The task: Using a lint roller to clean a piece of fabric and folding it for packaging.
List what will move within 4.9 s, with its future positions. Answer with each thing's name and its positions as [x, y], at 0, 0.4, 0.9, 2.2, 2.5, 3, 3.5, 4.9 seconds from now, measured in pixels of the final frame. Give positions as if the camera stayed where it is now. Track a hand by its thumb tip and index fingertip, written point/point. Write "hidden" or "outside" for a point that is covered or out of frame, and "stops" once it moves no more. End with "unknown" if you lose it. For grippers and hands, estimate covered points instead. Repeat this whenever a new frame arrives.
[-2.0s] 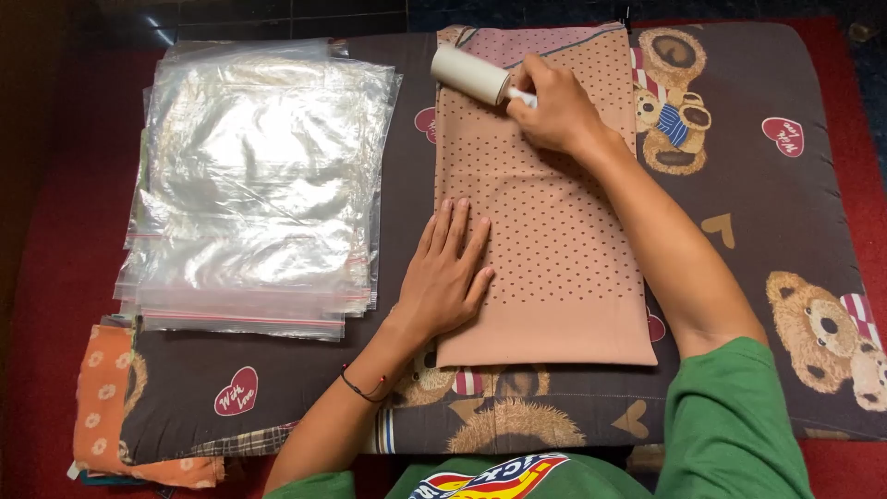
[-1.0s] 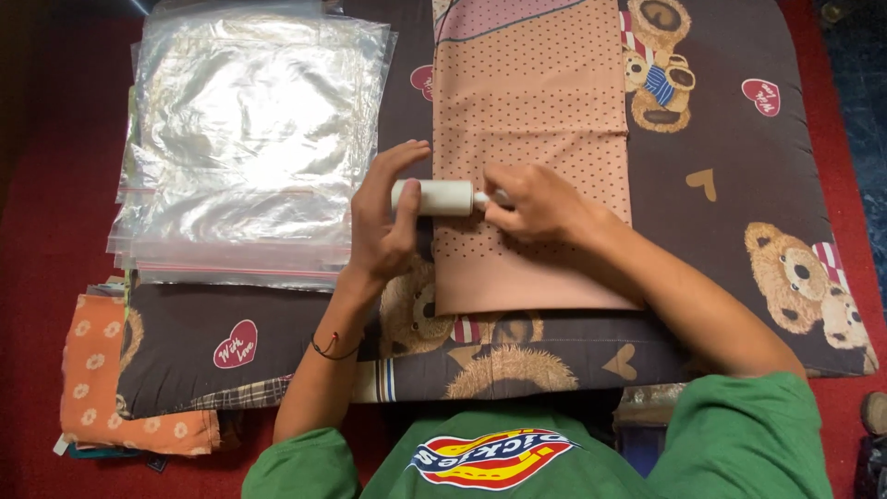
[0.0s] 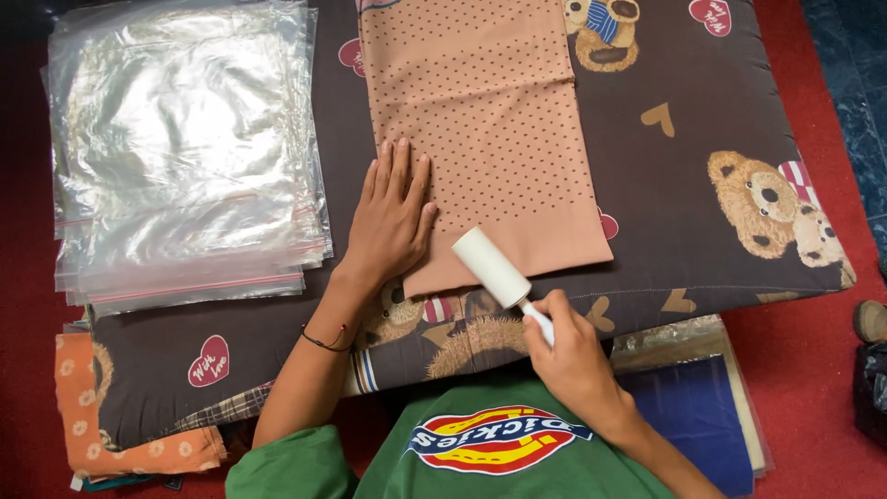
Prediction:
white lint roller: [499, 276] [591, 221] [559, 249] [587, 124] [603, 83] [547, 108] [589, 25] [448, 164]
left hand: [433, 203]/[428, 156] [438, 203]/[430, 155] [440, 202]/[432, 155] [440, 203]/[431, 154] [440, 203]/[431, 154] [439, 204]/[431, 155] [437, 201]/[428, 153] [380, 171]/[379, 126]
right hand: [528, 324]/[536, 318] [603, 275]/[616, 268] [588, 296]/[595, 285] [619, 163]/[630, 152] [630, 132]/[643, 120] [585, 139]/[595, 126] [616, 67]/[629, 56] [487, 193]/[491, 182]

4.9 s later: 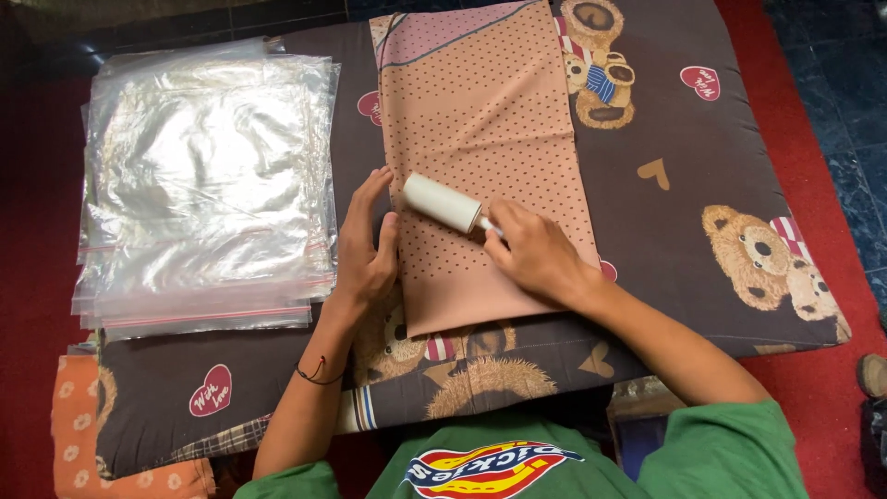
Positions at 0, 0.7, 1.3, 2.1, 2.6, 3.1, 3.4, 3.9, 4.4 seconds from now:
white lint roller: [453, 208] [429, 370] [536, 291] [515, 281] [459, 358] [440, 309] [436, 264] [421, 125] [416, 233]
left hand: [389, 214]/[390, 173] [425, 233]/[423, 190] [439, 242]/[430, 194] [429, 230]/[429, 195] [404, 220]/[419, 192] [379, 210]/[404, 177] [367, 225]/[377, 192] [442, 247]/[434, 244] [357, 218]/[374, 208]
right hand: [489, 236]/[493, 226] [480, 384]/[484, 371] [560, 340]/[563, 329] [548, 326]/[551, 318] [511, 377]/[512, 366] [494, 313]/[484, 299] [484, 265]/[480, 252] [462, 132]/[462, 130] [458, 240]/[459, 228]

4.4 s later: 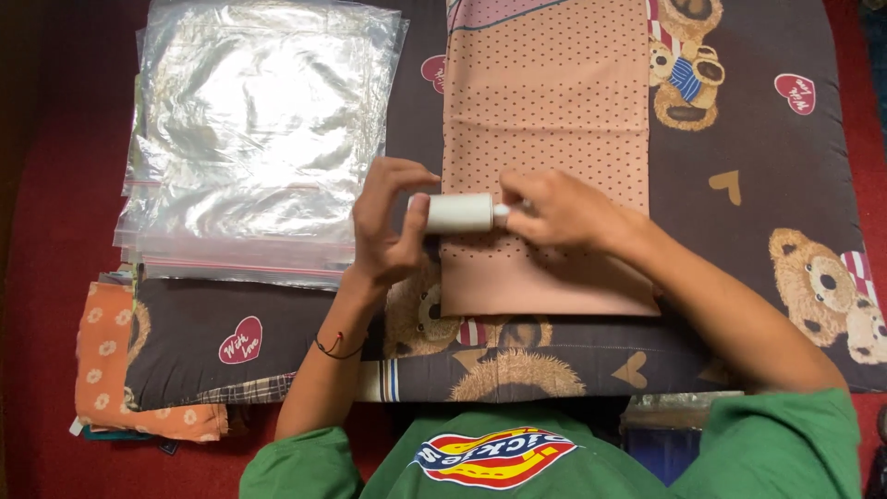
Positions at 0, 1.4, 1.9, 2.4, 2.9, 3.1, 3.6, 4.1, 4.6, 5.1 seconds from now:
white lint roller: [466, 213] [695, 256] [603, 301] [622, 265] [650, 236] [654, 241] [664, 309] [654, 270] [685, 241] [732, 195]
left hand: [420, 191]/[439, 182] [494, 236]/[501, 199] [467, 334]/[474, 302] [462, 320]/[470, 292] [466, 274]/[463, 277] [468, 273]/[467, 275] [474, 304]/[470, 302] [485, 314]/[475, 303] [512, 302]/[504, 282] [477, 302]/[485, 278]
right hand: [509, 227]/[511, 214] [701, 308]/[717, 301] [628, 323]/[642, 307] [643, 288]/[656, 282] [645, 275]/[664, 265] [646, 281]/[665, 269] [660, 313]/[669, 313] [658, 297]/[671, 290] [665, 264]/[683, 265] [666, 244]/[685, 259]

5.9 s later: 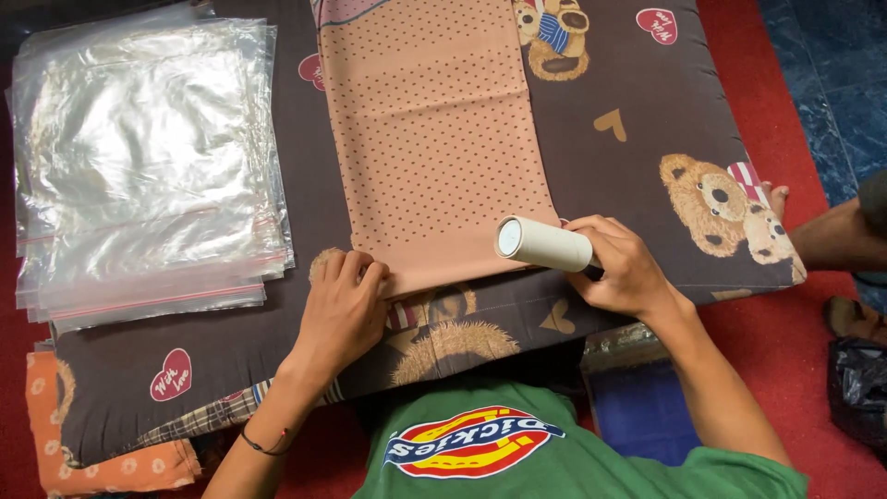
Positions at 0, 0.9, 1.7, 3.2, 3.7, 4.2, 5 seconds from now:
white lint roller: [552, 248] [539, 262] [545, 255] [388, 190] [362, 68] outside outside
left hand: [373, 297]/[379, 281] [373, 296]/[375, 292] [381, 297]/[378, 293] [407, 335]/[384, 313] [417, 173]/[417, 132] [390, 150]/[389, 112] [398, 158]/[378, 108]
right hand: [565, 260]/[571, 246] [567, 252]/[558, 245] [565, 248]/[559, 248] [425, 184]/[431, 176] [400, 68]/[401, 55] outside [533, 16]/outside

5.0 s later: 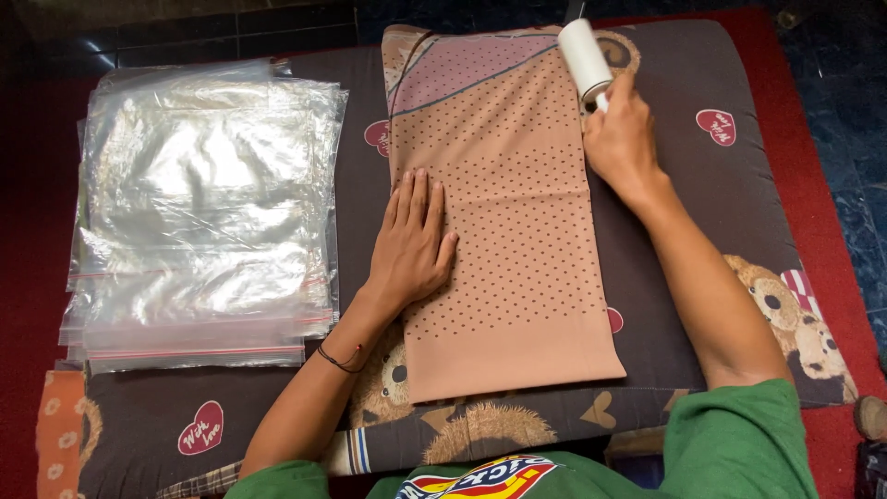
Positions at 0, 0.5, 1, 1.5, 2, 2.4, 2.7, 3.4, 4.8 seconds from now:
white lint roller: [589, 68] [558, 174] [567, 255] [602, 304] [651, 318] [578, 382] [583, 370] [616, 399] [601, 190]
peach polka-dot fabric: [493, 205] [493, 205] [493, 205] [493, 205] [493, 205] [496, 220] [497, 217] [502, 247] [494, 198]
left hand: [454, 233]/[440, 182] [456, 233]/[440, 184] [456, 235]/[440, 184] [457, 268]/[457, 226] [451, 298]/[454, 265] [436, 420]/[432, 397] [431, 412]/[436, 390] [426, 423]/[422, 420] [418, 289]/[409, 277]
right hand: [601, 114]/[607, 96] [584, 216]/[588, 202] [595, 301]/[603, 284] [623, 358]/[633, 342] [649, 365]/[670, 366] [597, 400]/[605, 385] [604, 373]/[604, 362] [652, 411]/[631, 412] [594, 248]/[610, 228]

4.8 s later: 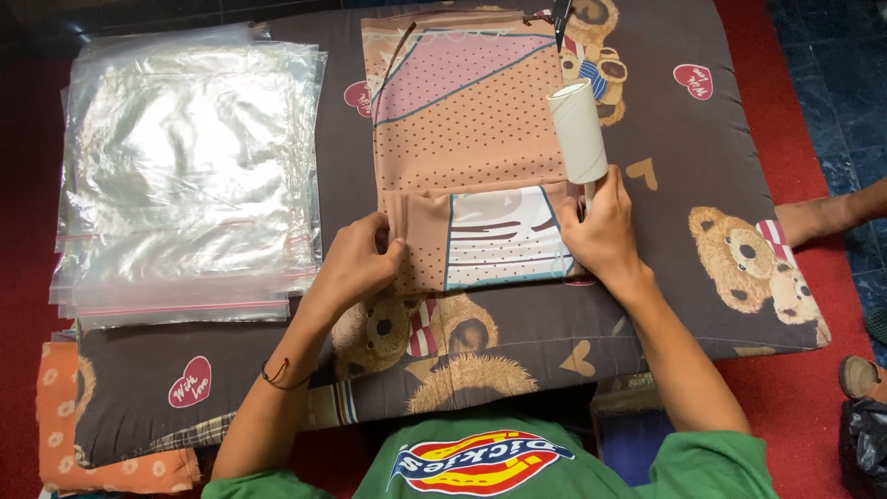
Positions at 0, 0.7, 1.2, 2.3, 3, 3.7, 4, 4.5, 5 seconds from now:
white lint roller: [579, 141] [564, 153] [571, 144] [573, 198] [552, 256] [510, 232] [469, 265] [424, 307] [418, 270]
left hand: [400, 242]/[393, 234] [393, 233]/[389, 228] [397, 232]/[377, 221] [406, 210]/[414, 190] [405, 213]/[413, 191] [396, 199]/[408, 179] [373, 192]/[395, 173] [357, 187]/[393, 171] [353, 187]/[388, 171]
right hand: [574, 201]/[589, 180] [574, 197]/[579, 179] [572, 186]/[590, 178] [588, 251]/[592, 237] [575, 307]/[580, 294] [535, 284]/[536, 265] [501, 312]/[493, 301] [473, 341]/[472, 328] [466, 290]/[462, 279]

